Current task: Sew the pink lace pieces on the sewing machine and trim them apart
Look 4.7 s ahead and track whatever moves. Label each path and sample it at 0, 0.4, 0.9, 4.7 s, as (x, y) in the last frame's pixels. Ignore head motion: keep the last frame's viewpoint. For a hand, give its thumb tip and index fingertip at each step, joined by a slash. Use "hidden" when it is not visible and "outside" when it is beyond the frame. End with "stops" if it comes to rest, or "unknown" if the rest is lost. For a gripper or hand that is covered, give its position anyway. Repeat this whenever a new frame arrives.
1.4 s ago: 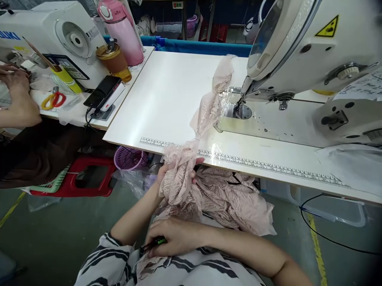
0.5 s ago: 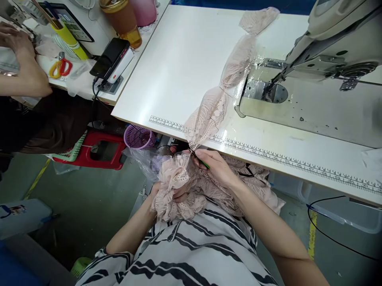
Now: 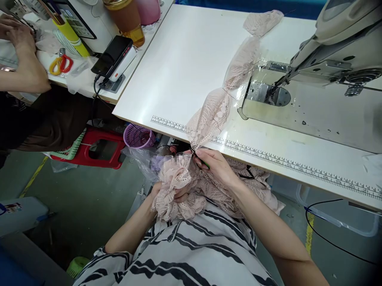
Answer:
green thread snips: (201, 160) (206, 165) (201, 163) (195, 156)
left hand: (174, 184)/(176, 184) (174, 183)/(174, 184) (166, 191)/(170, 180) (170, 176)/(171, 182)
right hand: (195, 150)/(195, 164) (201, 155)/(193, 159) (194, 166)/(207, 177) (194, 159)/(185, 157)

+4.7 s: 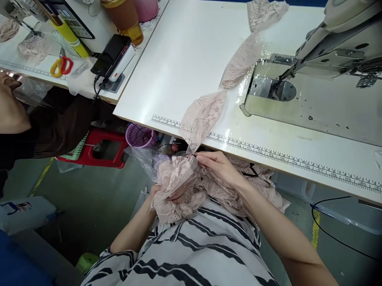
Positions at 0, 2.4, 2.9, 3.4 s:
green thread snips: (196, 155) (198, 156) (188, 161) (165, 215)
chain of sewn pink lace pieces: (223, 87) (236, 79) (235, 80) (221, 85)
right hand: (195, 158)/(187, 156) (198, 157)/(190, 158) (191, 157)/(185, 160) (155, 231)/(160, 225)

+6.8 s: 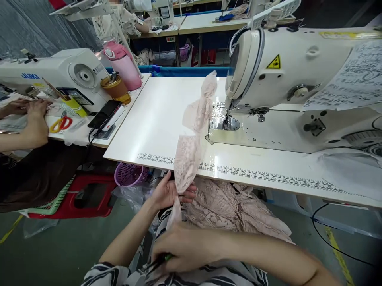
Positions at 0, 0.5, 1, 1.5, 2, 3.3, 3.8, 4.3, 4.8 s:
green thread snips: (160, 261) (188, 233) (184, 194) (177, 195) (165, 202) (178, 192) (186, 155) (152, 258) (186, 174)
chain of sewn pink lace pieces: (196, 131) (195, 131) (190, 136) (189, 133) (189, 131) (184, 127) (183, 124) (180, 139) (180, 138)
small bunch of pink lace pieces: hidden hidden (167, 210) (162, 209) hidden (166, 217) (159, 212) stops
left hand: (174, 171)/(194, 185) (184, 173)/(192, 173) (172, 208)/(176, 221) (164, 207)/(169, 215) unknown
right hand: (158, 275)/(154, 270) (179, 248)/(169, 241) (183, 194)/(184, 203) (178, 199)/(178, 204) (172, 195)/(166, 201) (174, 185)/(169, 193) (183, 159)/(177, 156) (148, 272)/(143, 272) (188, 176)/(178, 164)

